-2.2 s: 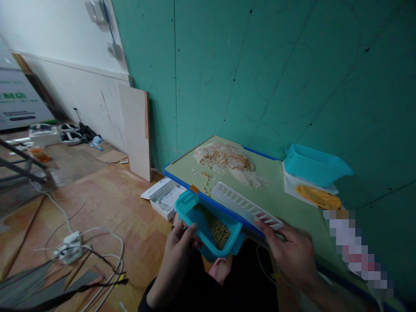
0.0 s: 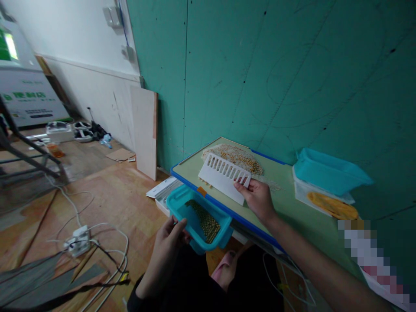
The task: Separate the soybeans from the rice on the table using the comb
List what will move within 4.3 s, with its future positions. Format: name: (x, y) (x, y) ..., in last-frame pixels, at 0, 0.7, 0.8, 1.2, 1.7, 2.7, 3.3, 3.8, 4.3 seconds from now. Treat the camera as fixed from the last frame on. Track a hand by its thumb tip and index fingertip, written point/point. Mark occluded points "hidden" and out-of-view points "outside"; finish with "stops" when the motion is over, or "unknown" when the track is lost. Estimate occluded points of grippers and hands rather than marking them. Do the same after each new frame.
white plastic slotted comb: (224, 178) (235, 189) (236, 192) (232, 195) (220, 182) (232, 178) (227, 188) (215, 187) (187, 177)
teal plastic container with clip handles: (199, 218) (199, 218) (199, 218) (197, 215) (191, 211) (199, 218) (197, 216) (198, 216) (195, 230)
left hand: (187, 219)/(185, 226) (187, 218)/(185, 225) (188, 217)/(185, 225) (187, 213)/(185, 221) (181, 208)/(177, 216) (187, 217)/(185, 225) (186, 213)/(184, 221) (187, 214)/(184, 222) (187, 226)/(184, 233)
right hand: (234, 183)/(233, 182) (247, 197)/(244, 195) (248, 199)/(246, 197) (245, 203)/(243, 201) (231, 189)/(229, 188) (241, 183)/(241, 181) (239, 194)/(237, 192) (226, 198)/(222, 196) (194, 193)/(192, 184)

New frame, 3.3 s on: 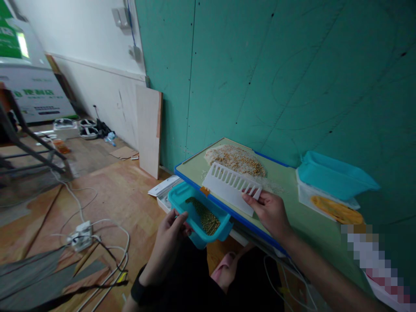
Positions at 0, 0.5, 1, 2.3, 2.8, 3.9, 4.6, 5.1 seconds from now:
white plastic slotted comb: (231, 188) (219, 187) (191, 176) (260, 181) (248, 173) (226, 152) (220, 155) (222, 155)
teal plastic container with clip handles: (200, 215) (201, 215) (198, 229) (203, 223) stops
left hand: (190, 212)/(187, 220) (190, 213)/(187, 221) (190, 224)/(187, 231) (192, 228)/(189, 234) (191, 227)/(190, 230) (190, 226)/(189, 234) stops
right hand: (242, 195)/(240, 193) (229, 198)/(225, 196) (197, 192)/(195, 183) (271, 193)/(270, 198) (255, 183)/(256, 189) (233, 157)/(234, 157) (227, 159)/(227, 157) (229, 160)/(229, 159)

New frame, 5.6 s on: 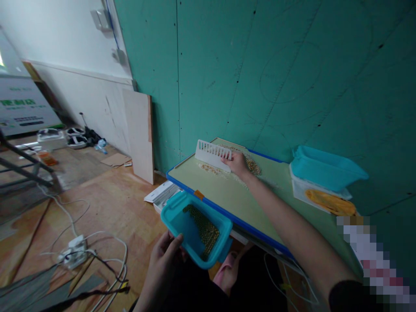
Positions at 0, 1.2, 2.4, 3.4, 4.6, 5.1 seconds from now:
white plastic slotted comb: (213, 155) (211, 157) (212, 169) (205, 170) (216, 174) (214, 169)
teal plastic container with clip handles: (196, 228) (196, 228) (191, 228) (184, 220) (198, 225) (192, 222)
left hand: (183, 234)/(182, 243) (183, 233)/(182, 242) (178, 234)/(176, 243) (170, 226)/(170, 233) (186, 223)/(185, 231) (179, 222)/(178, 230)
right hand: (221, 160)/(221, 159) (220, 161)/(220, 161) (222, 174)/(222, 172) (216, 174)/(215, 173) (228, 183)/(226, 182) (223, 173)/(224, 174)

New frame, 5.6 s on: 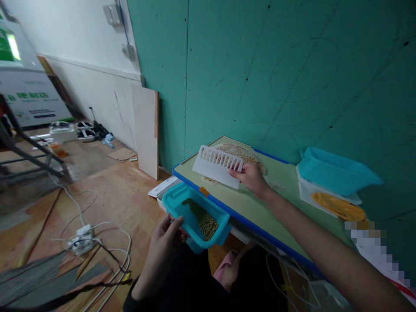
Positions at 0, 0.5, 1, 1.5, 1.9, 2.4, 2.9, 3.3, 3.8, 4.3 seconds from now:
white plastic slotted comb: (218, 166) (211, 167) (205, 166) (215, 170) (216, 172) (211, 173) (208, 172) (206, 172) stops
right hand: (226, 172)/(227, 171) (220, 172)/(220, 172) (212, 171)/(213, 171) (224, 176)/(223, 175) (225, 178)/(224, 178) (221, 178)/(220, 178) (218, 178)/(216, 176) (216, 177)/(214, 176) (213, 178)/(212, 177) (213, 180)/(213, 181)

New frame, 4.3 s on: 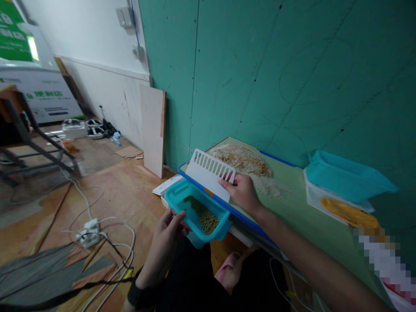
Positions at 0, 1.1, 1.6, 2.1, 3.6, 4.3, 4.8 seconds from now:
white plastic slotted comb: (211, 174) (237, 168) (233, 169) (230, 170) (224, 174) (223, 178) (223, 179)
teal plastic container with clip handles: (198, 212) (216, 224) (218, 225) (218, 227) (216, 225) stops
left hand: (186, 211)/(183, 219) (204, 222)/(202, 229) (208, 230)/(206, 234) (208, 231)/(205, 237) (204, 229)/(201, 235) (204, 223)/(200, 231) (204, 220)/(202, 225)
right hand: (219, 180)/(218, 181) (246, 177)/(244, 177) (241, 172)/(242, 170) (239, 173)/(238, 171) (234, 179)/(234, 176) (233, 182)/(234, 180) (234, 183)/(233, 179)

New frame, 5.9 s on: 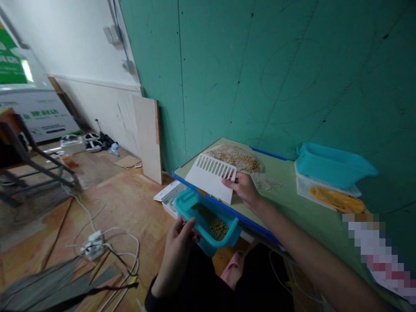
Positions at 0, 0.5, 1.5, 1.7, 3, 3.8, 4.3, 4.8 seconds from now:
white plastic slotted comb: (211, 178) (211, 179) (230, 164) (230, 163) (222, 172) (220, 172) (215, 175) (212, 177)
left hand: (195, 217)/(194, 225) (196, 217)/(194, 226) (197, 226)/(196, 232) (199, 228)/(198, 234) (197, 227)/(197, 233) (199, 225)/(196, 233) (197, 222)/(194, 229) (197, 219)/(195, 227)
right hand: (221, 181)/(221, 178) (219, 182)/(220, 178) (236, 167)/(238, 166) (239, 165)/(240, 164) (231, 173)/(233, 169) (229, 175)/(230, 171) (226, 178)/(227, 174) (221, 181)/(223, 177)

